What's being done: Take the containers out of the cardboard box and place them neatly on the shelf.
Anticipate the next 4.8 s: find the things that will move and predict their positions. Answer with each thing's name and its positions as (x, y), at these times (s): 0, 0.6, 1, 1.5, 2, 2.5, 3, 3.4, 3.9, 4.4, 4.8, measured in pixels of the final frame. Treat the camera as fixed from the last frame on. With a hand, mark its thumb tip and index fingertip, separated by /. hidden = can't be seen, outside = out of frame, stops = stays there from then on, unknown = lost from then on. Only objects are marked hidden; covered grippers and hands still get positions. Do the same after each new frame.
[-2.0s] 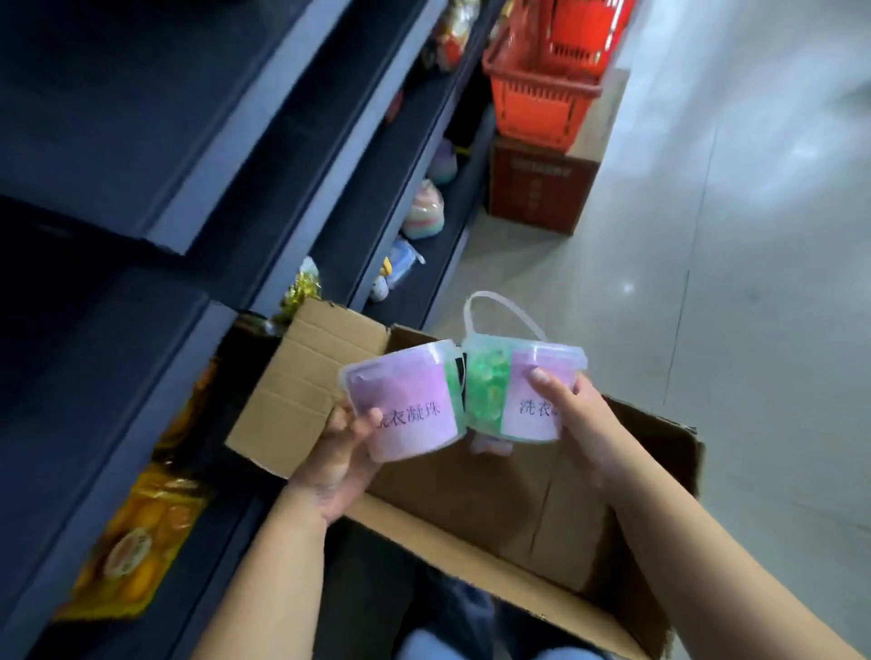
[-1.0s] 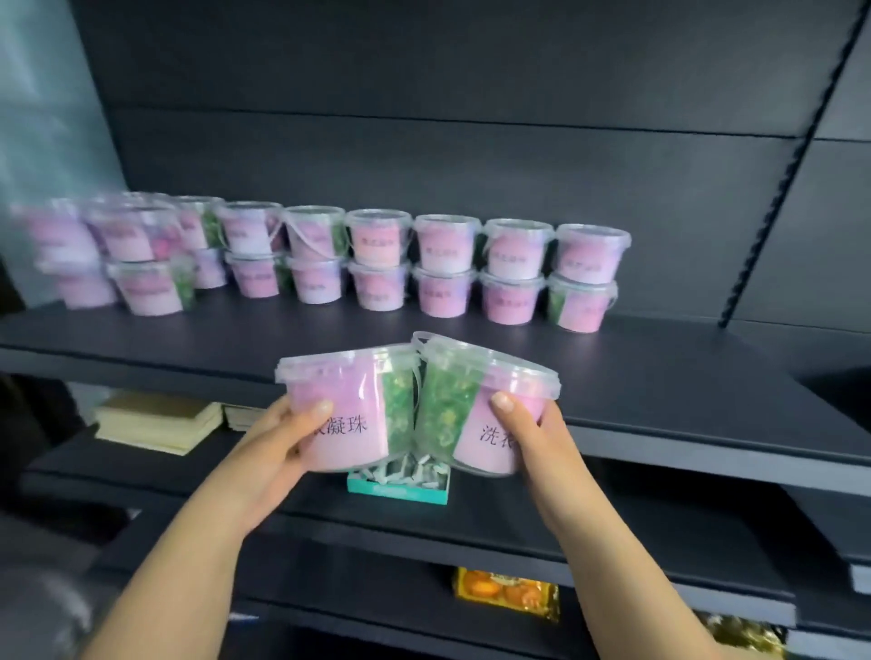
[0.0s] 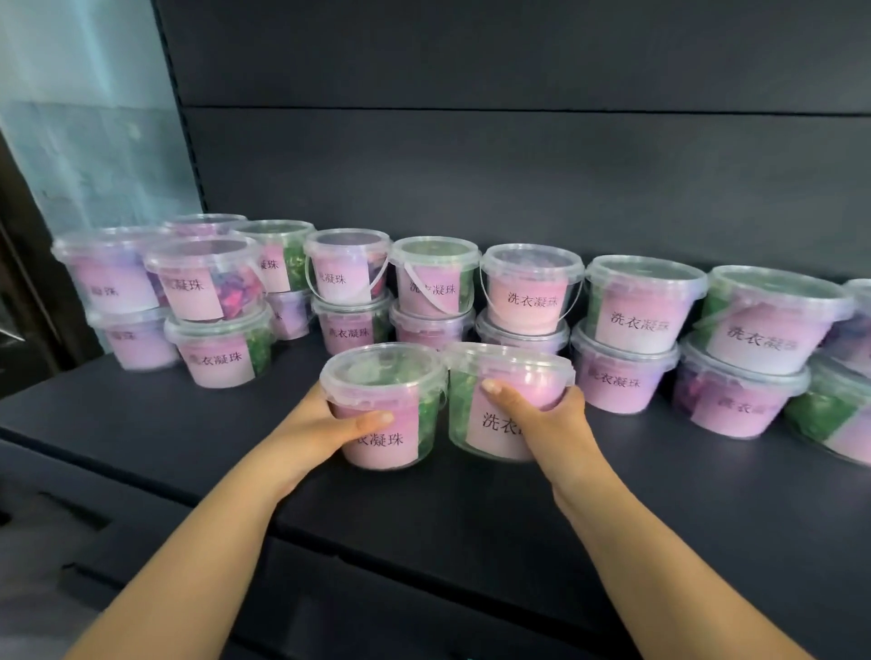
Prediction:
pink-label tub of green pods: (385, 404) (303, 367) (308, 361) (313, 358) hidden hidden hidden hidden hidden hidden (310, 374)
pink-label tub of green pods: (506, 401) (463, 405) (404, 379) (406, 381) (413, 389) stops
left hand: (395, 432)/(385, 362) (297, 392)/(315, 335) (309, 382)/(312, 333) (298, 391)/(291, 365) outside unknown
right hand: (483, 383)/(534, 368) (447, 425)/(479, 375) (381, 389)/(460, 358) (397, 411)/(467, 370) unknown

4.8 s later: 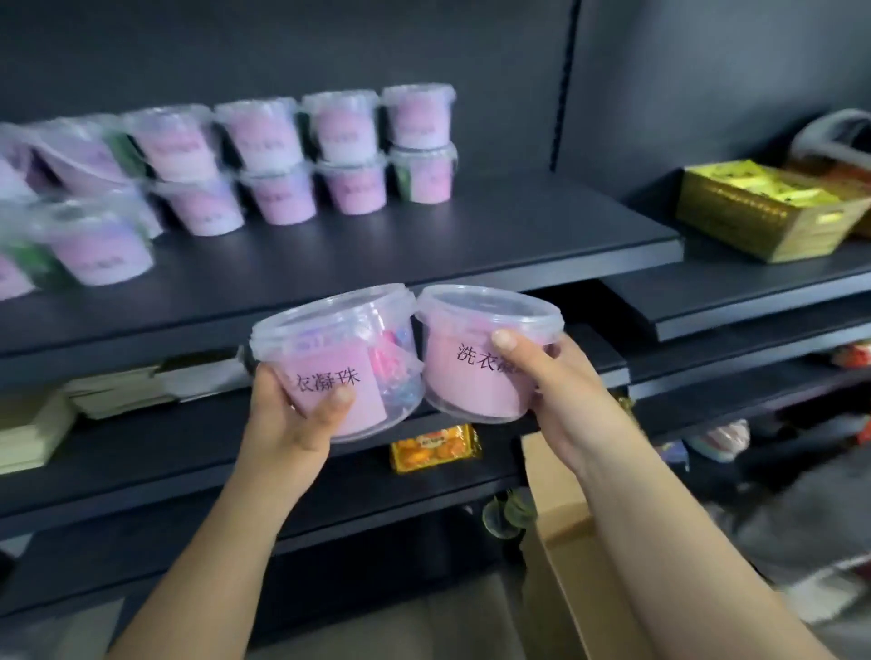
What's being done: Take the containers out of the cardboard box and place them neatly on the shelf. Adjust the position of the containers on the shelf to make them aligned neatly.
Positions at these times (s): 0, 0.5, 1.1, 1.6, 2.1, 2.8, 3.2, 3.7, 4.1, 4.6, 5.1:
pink-label tub of multicolored pods: (342, 362) outside outside outside outside outside stops
pink-label tub of multicolored pods: (485, 351) outside (22, 117) (65, 171) (67, 175) outside stops
left hand: (362, 408)/(322, 334) outside outside outside outside outside outside outside outside outside outside
right hand: (480, 349)/(484, 315) outside outside/(13, 82) (6, 162)/(72, 127) (21, 205)/(73, 146) outside outside outside outside outside outside

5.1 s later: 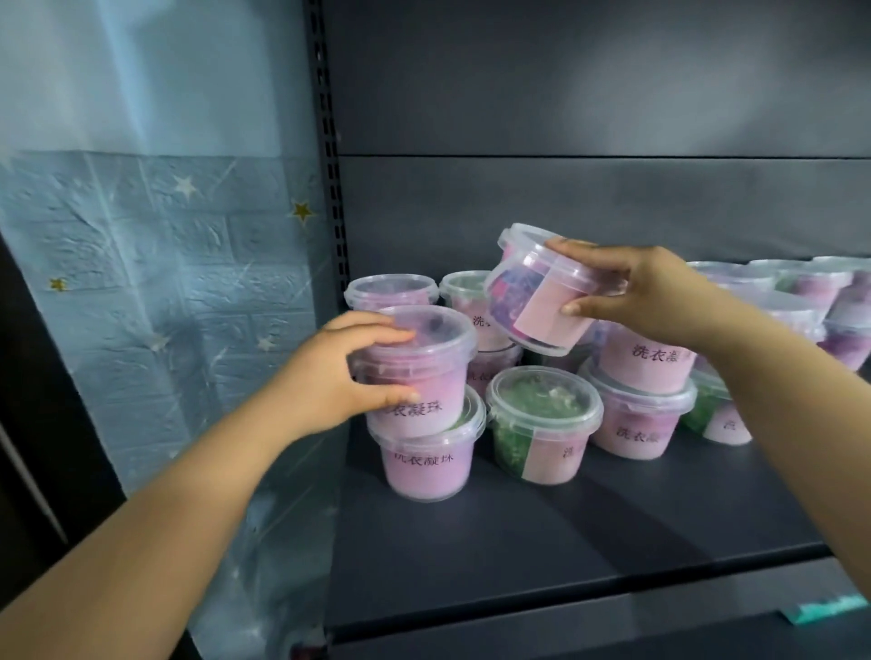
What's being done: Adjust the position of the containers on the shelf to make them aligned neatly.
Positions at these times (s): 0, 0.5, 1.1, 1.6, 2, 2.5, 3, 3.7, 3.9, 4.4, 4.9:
pink-label tub of pink and blue pods: (414, 369) (433, 339) (445, 365) (426, 367) (426, 366) (423, 367) (475, 361) (553, 297) (455, 345) (392, 424) (380, 426)
pink-label tub of multicolored pods: (544, 290) (552, 334) (551, 354) (542, 351) (528, 349) (526, 355) (568, 350) (666, 316) (642, 280) (484, 462) (481, 453)
left hand: (424, 406)/(423, 337) (452, 375)/(451, 299) (454, 392)/(454, 330) (432, 391)/(431, 325) (438, 397)/(438, 330) (433, 399)/(436, 334) (487, 392)/(486, 329) (561, 318)/(548, 251) (481, 379)/(465, 305) (406, 455)/(392, 397) (342, 348)/(352, 352)
right hand: (558, 309)/(537, 233) (564, 347)/(538, 279) (555, 361)/(522, 310) (521, 353)/(510, 305) (508, 342)/(497, 300) (503, 354)/(498, 305) (547, 344)/(539, 306) (656, 322)/(655, 288) (641, 278)/(654, 227) (480, 476)/(474, 408) (445, 383)/(442, 348)

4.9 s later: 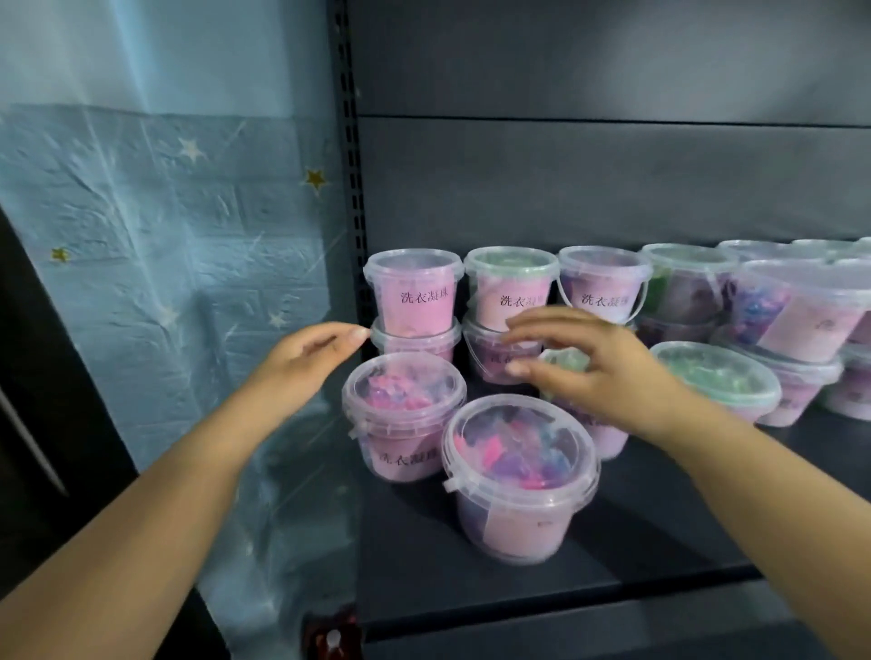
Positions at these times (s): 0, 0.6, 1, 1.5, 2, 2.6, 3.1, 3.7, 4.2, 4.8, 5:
pink-label tub of multicolored pods: (520, 476) (520, 476) (520, 476) (520, 476) (520, 476) (520, 476) (520, 476) (508, 476) (424, 502) (432, 507) (432, 507)
pink-label tub of pink and blue pods: (414, 290) (409, 280) (293, 271) (296, 306) (353, 331) (408, 342) (424, 334) stops
pink-label tub of green pods: (415, 342) (415, 342) (410, 332) (400, 309) (448, 254) (466, 296) (573, 325) (600, 327) stops
left hand: (369, 330)/(378, 334) (420, 323)/(387, 251) (318, 298)/(265, 244) (316, 339)/(280, 279) (354, 349)/(332, 307) (394, 327)/(389, 318) (419, 350)/(425, 320) (420, 348)/(429, 326) (406, 350)/(424, 335) (359, 322)/(371, 299) (390, 328)/(406, 318)
right hand: (492, 372)/(484, 333) (442, 311)/(422, 289) (377, 317)/(410, 283) (361, 289)/(387, 249) (438, 213)/(451, 183) (452, 283)/(469, 238) (521, 304)/(547, 274) (495, 438)/(483, 386) (432, 470)/(426, 444) (438, 382)/(447, 369) (303, 422)/(353, 340)

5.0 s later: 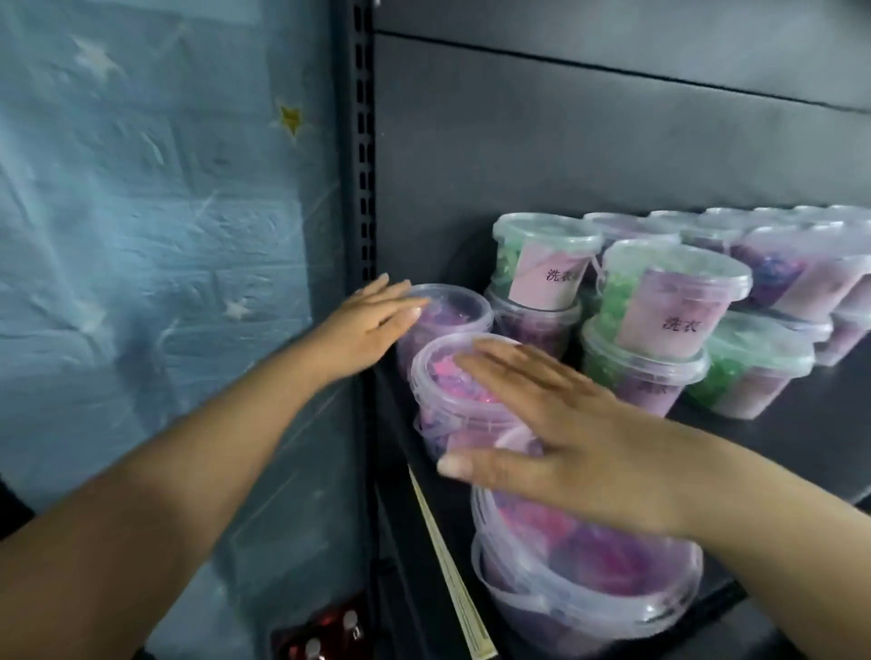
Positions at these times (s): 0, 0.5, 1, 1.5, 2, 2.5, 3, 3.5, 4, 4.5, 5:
pink-label tub of multicolored pods: (803, 271) (803, 271) (803, 271) (803, 271) (803, 271) (803, 271) (803, 271) (803, 271) (799, 271) (794, 310) (787, 360)
pink-label tub of green pods: (543, 260) (543, 260) (543, 260) (545, 259) (532, 249) (764, 212) (784, 206) stops
pink-label tub of pink pods with handle: (630, 226) (630, 226) (630, 226) (630, 226) (630, 226) (630, 226) (630, 226) (640, 254) (800, 245) (726, 309) (670, 358)
left hand: (422, 312)/(426, 297) (442, 317)/(458, 292) (515, 295)/(515, 287) (574, 272)/(557, 217) (560, 263)/(545, 200) (823, 220)/(804, 163) (728, 154)/(693, 158) (647, 253)/(626, 216) (847, 255)/(777, 200) unknown
right hand: (468, 468)/(441, 335) (460, 475)/(443, 379) (618, 318)/(648, 229) (622, 362)/(718, 273) (670, 354)/(764, 284) (686, 348)/(774, 296) (724, 340)/(781, 305) (768, 335)/(825, 297) (836, 276)/(843, 235) unknown

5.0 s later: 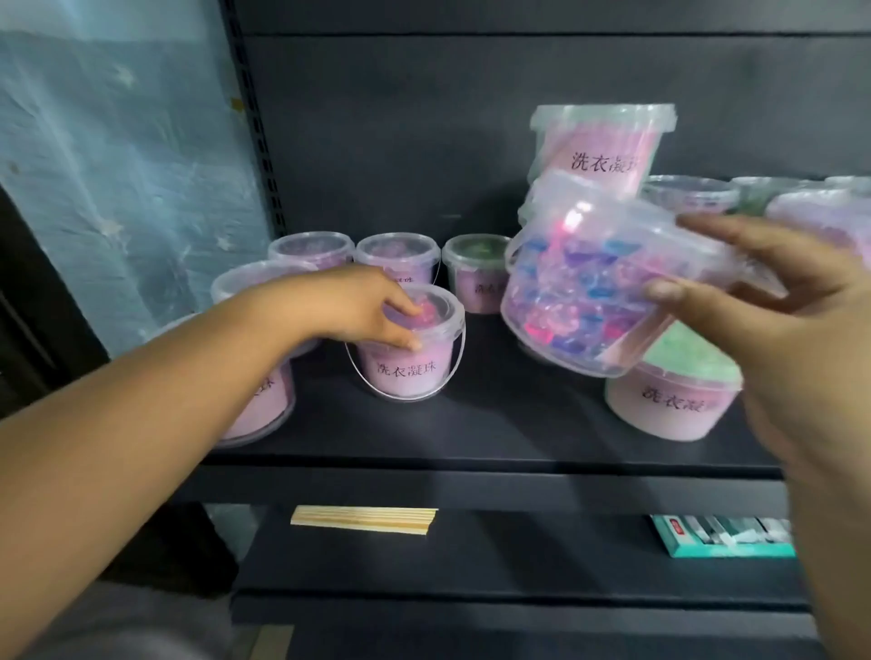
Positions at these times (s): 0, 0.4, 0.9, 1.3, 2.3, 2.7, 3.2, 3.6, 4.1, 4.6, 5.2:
pink-label tub of multicolored pods: (567, 324) (503, 362) (465, 371) (403, 378) (348, 377) (346, 366) (346, 366) (346, 366) (346, 366) hidden hidden
pink-label tub of green pods: (559, 316) (559, 316) (559, 316) (559, 316) (552, 319) (556, 322) (570, 320) (591, 328) (688, 385) outside outside
pink-label tub of green pods: (676, 384) (676, 384) (676, 384) (676, 384) (676, 384) (676, 384) (676, 384) (781, 377) outside outside outside
pink-label tub of green pods: (573, 252) (573, 252) (573, 252) (573, 252) (578, 247) (591, 249) (595, 249) (593, 256) (694, 298) outside outside
pink-label tub of green pods: (599, 150) (599, 150) (599, 150) (599, 150) (589, 156) (592, 155) (616, 144) (615, 158) (739, 173) outside outside
pink-label tub of pink pods with handle: (395, 290) (392, 321) (383, 310) (378, 295) (378, 295) (378, 295) (378, 295) (378, 295) (378, 295) hidden hidden

